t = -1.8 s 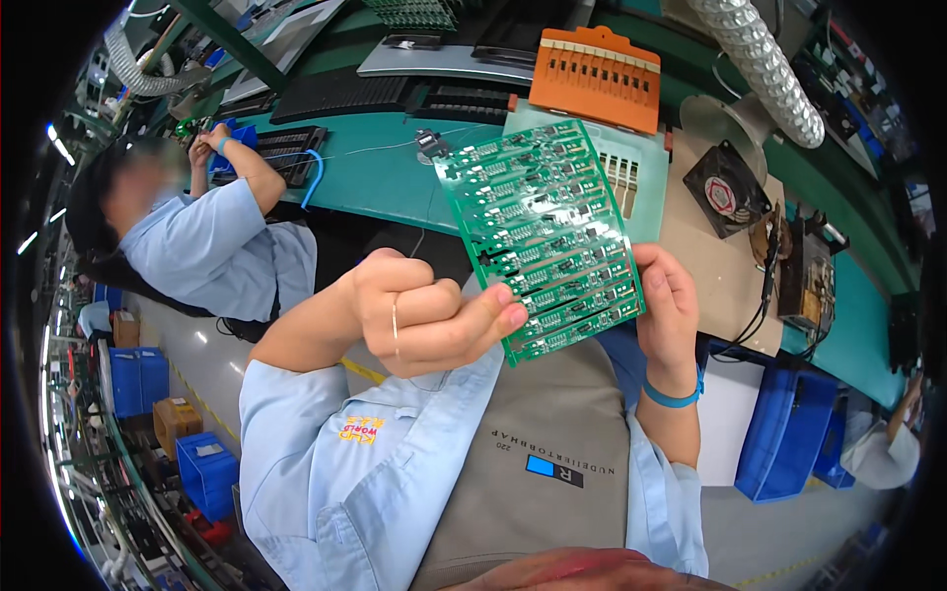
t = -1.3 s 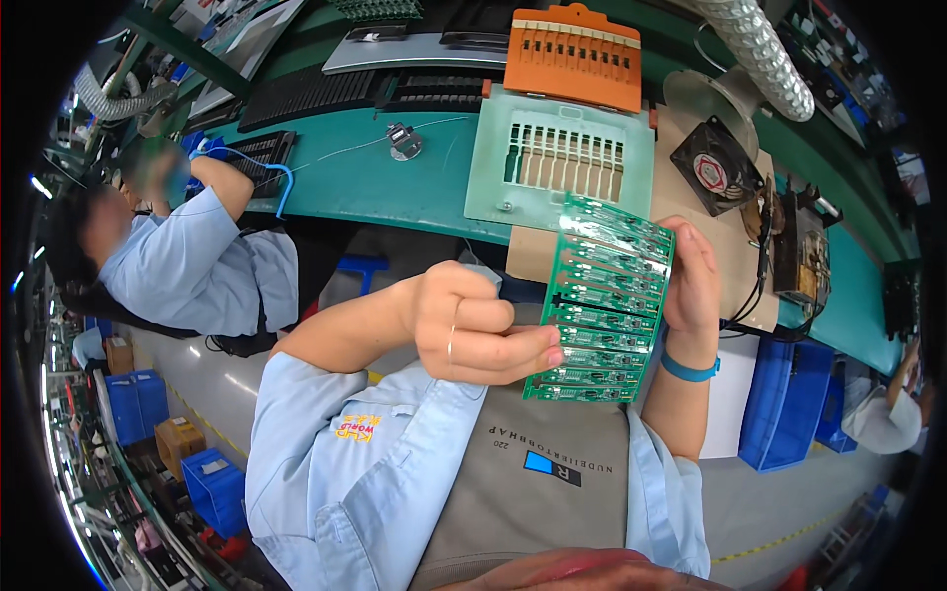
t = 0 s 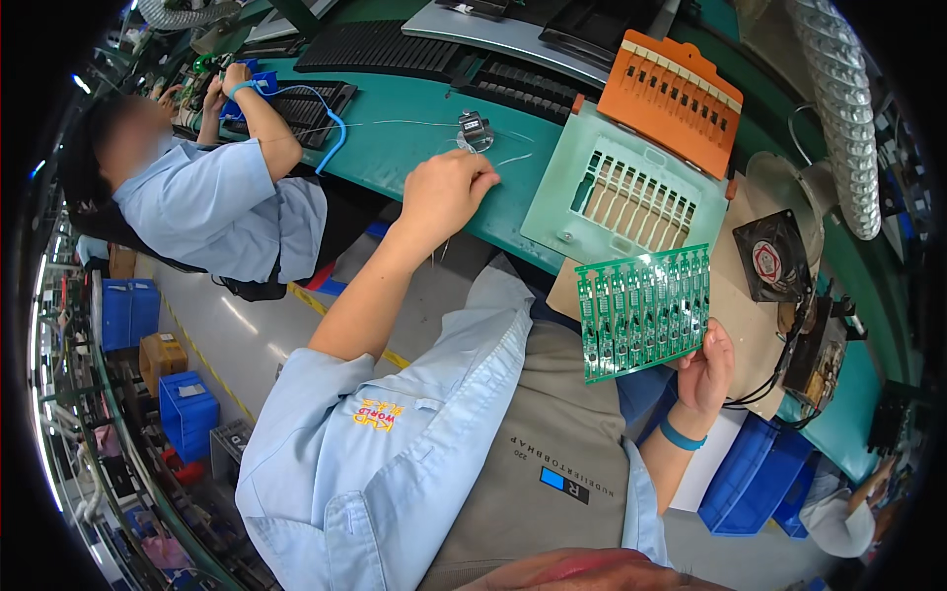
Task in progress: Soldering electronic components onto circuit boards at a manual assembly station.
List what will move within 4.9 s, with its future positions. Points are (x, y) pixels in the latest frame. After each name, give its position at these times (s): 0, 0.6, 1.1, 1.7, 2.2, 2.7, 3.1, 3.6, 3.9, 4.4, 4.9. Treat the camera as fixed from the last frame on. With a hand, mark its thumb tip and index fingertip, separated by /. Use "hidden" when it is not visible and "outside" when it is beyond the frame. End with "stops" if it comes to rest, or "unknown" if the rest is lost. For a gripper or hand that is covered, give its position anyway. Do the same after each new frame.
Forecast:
green circuit board panel: (644, 313) (639, 313) (647, 324) (649, 303) (656, 288) (630, 302) (634, 310) (643, 311) (640, 308) (638, 301) (638, 294)
thin silver solder wire: (503, 163) hidden hidden hidden hidden (393, 302) (396, 269) (327, 210) (325, 211) (379, 230) (394, 289)
left hand: (487, 183)/(481, 177) (411, 293)/(407, 290) (414, 373)/(406, 369) (431, 382)/(426, 383) (388, 313)/(390, 302) (414, 313)/(404, 321) (433, 280)/(424, 260) (374, 215)/(367, 206) (375, 206)/(368, 199) (408, 232)/(425, 240) (410, 282)/(428, 295)

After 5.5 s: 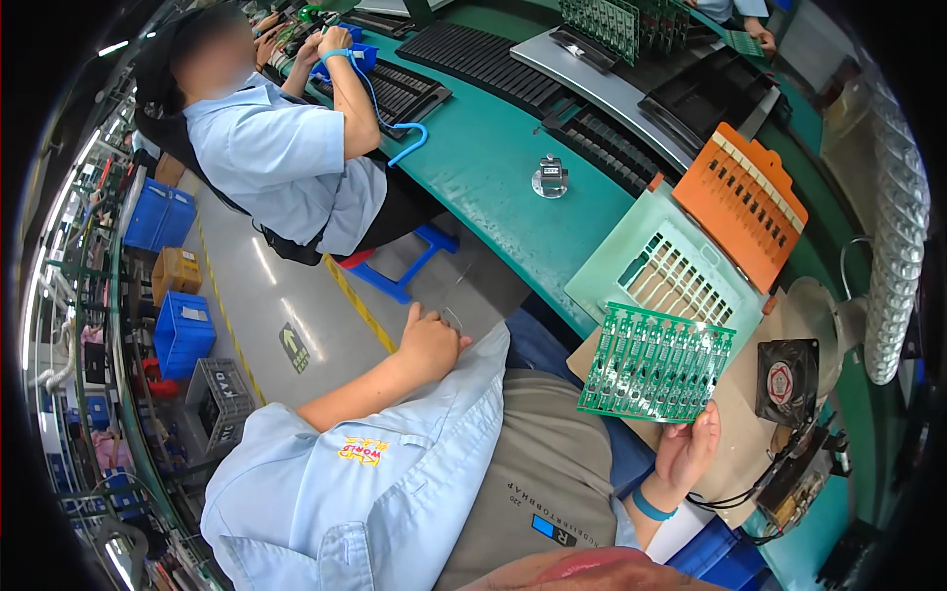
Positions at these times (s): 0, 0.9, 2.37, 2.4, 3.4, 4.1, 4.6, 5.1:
green circuit board panel: (656, 365) (692, 335) (680, 310) (679, 309) (684, 303) (674, 301) (670, 295) (680, 287)
thin silver solder wire: (450, 318) (514, 266) (545, 273) (545, 273) (554, 266) (553, 261) (551, 257) (605, 145)
left hand: (456, 342)/(448, 334) (571, 277)/(596, 266) (592, 299)/(621, 269) (592, 298)/(621, 268) (603, 283)/(626, 264) (600, 285)/(624, 265) (597, 278)/(621, 261) (660, 171)/(675, 145)
right hand: (706, 415)/(703, 405) (718, 411)/(712, 397) (703, 388)/(697, 377) (702, 388)/(697, 377) (693, 384)/(701, 376) (688, 382)/(699, 372) (688, 375)/(700, 364) (687, 378)/(696, 363)

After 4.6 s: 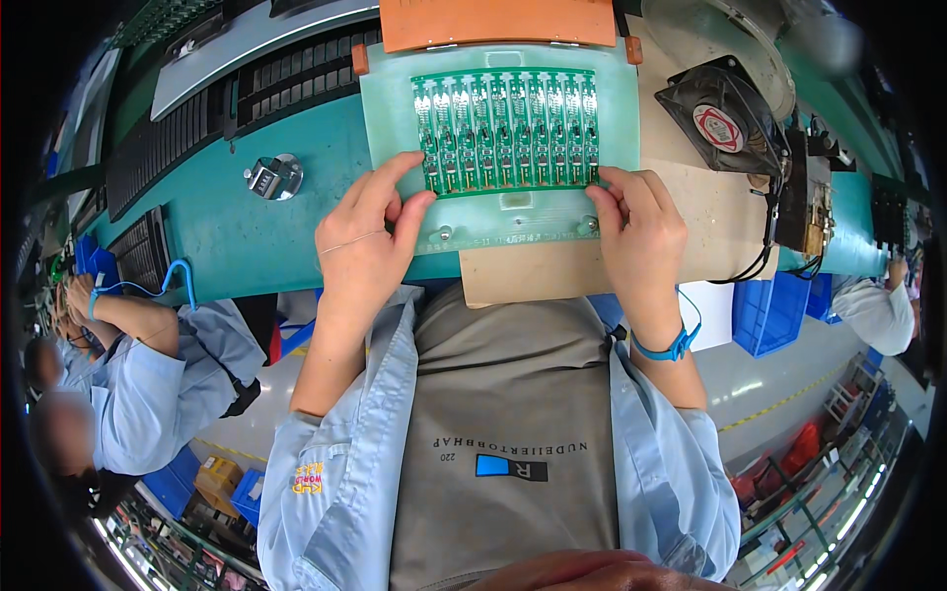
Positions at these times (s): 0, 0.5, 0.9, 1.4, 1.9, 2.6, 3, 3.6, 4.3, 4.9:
thin silver solder wire: (352, 241) (251, 120) outside (362, 184) (267, 68) (350, 47) (362, 38) (349, 211) hidden hidden
left hand: (415, 200)/(417, 162) (333, 60)/(326, 11) outside outside (344, 18)/outside (383, 57)/outside (389, 63)/outside (347, 21)/(331, 6) (373, 43)/(365, 36) (374, 55)/(368, 36)
right hand: (602, 193)/(606, 174) (603, 196)/(600, 176) (603, 194)/(600, 182) (603, 190)/(594, 177) (610, 192)/(600, 179) (512, 180)/(498, 138) (507, 179)/(487, 136) (551, 197)/(541, 162) (539, 161)/(527, 124) (529, 162)/(515, 125)

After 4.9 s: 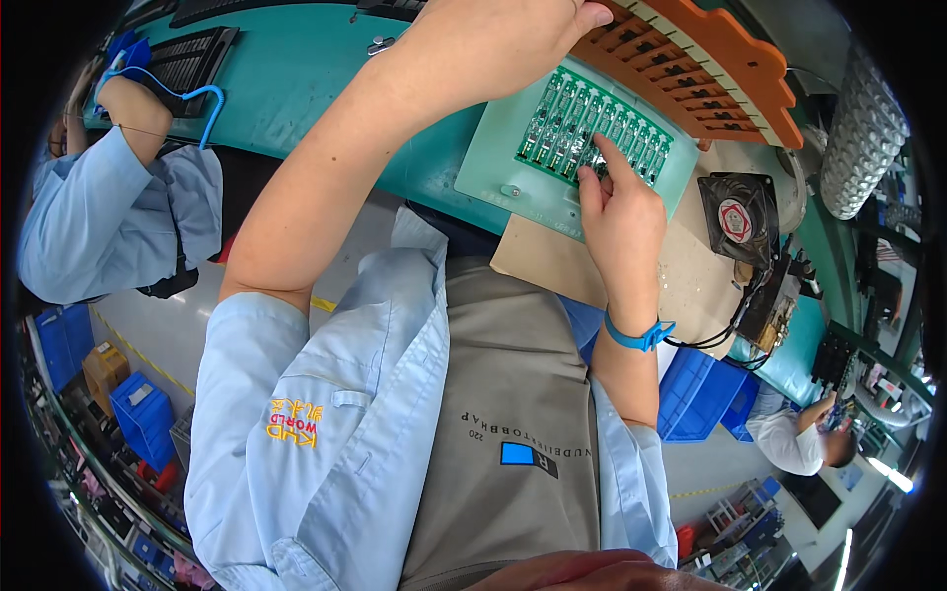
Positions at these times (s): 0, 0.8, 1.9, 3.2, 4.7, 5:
green soldering fixture with orange hinged lid: (582, 140) (587, 141) (600, 157) (595, 142) stops
left hand: (575, 31)/(568, 15) (547, 26)/(534, 21) (512, 80)/(567, 68) (522, 187)/(541, 186) (517, 157)/(525, 122) (513, 154)/(522, 113)
right hand: (594, 176)/(599, 144) (583, 180)/(586, 143) (668, 231)/(674, 207) (640, 245)/(643, 227) (534, 186)/(533, 171) (525, 169)/(528, 155)

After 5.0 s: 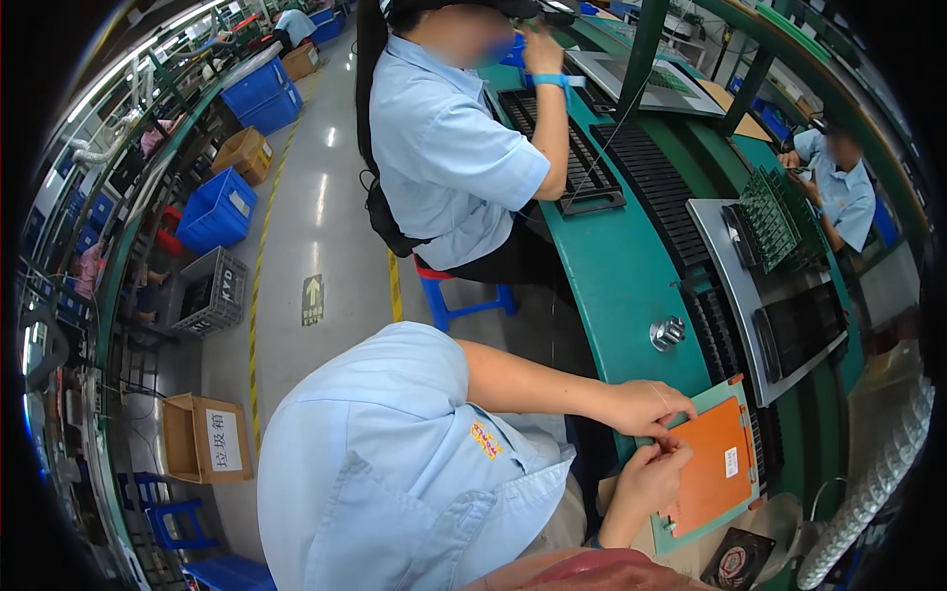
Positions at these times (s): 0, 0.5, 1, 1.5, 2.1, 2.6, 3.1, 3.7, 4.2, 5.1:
green soldering fixture with orange hinged lid: (707, 465) (706, 470) (709, 460) (705, 462) (699, 464) (732, 476) (677, 498) (683, 487) stops
thin silver solder wire: hidden hidden (655, 389) (659, 373) (657, 376) (624, 406) (568, 448) (631, 395) (641, 414) (672, 503)
left hand: (659, 437)/(685, 420) (666, 431)/(688, 419) (668, 423)/(689, 416) (674, 414)/(694, 394) (668, 414)/(692, 390) (677, 456)/(727, 435) (605, 522)/(623, 547) (658, 439)/(677, 434) (664, 449)/(680, 439) (674, 553)/(671, 555)
right hand: (657, 450)/(667, 444) (668, 447)/(678, 439) (660, 510)/(680, 499) (681, 549)/(696, 543) (683, 541)/(694, 534) (721, 551)/(727, 529) (698, 568)/(702, 537) (691, 545)/(698, 527) (694, 542)/(702, 532) (632, 523)/(644, 520)

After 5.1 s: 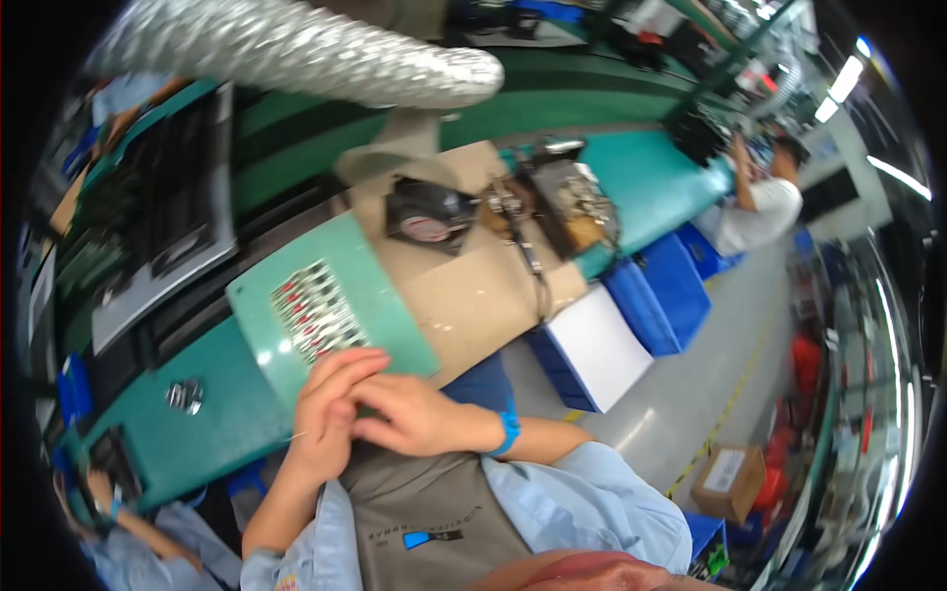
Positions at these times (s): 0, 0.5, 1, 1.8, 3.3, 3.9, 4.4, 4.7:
thin silver solder wire: (299, 434) (309, 439) (320, 413) (303, 415) (295, 415) (318, 418) (330, 414) (264, 411)
left hand: (364, 405)/(390, 370) (367, 422)/(382, 365) (330, 432)/(313, 405) (291, 423)/(276, 418) (285, 391)/(279, 386) (312, 427)/(303, 417) (297, 430)/(288, 423) (258, 421)/(249, 415)
right hand: (360, 425)/(353, 413) (350, 433)/(348, 425) (366, 409)/(369, 407) (416, 376)/(410, 375) (445, 358)/(429, 310) (373, 393)/(372, 388) (384, 389)/(386, 388) (471, 316)/(463, 311)

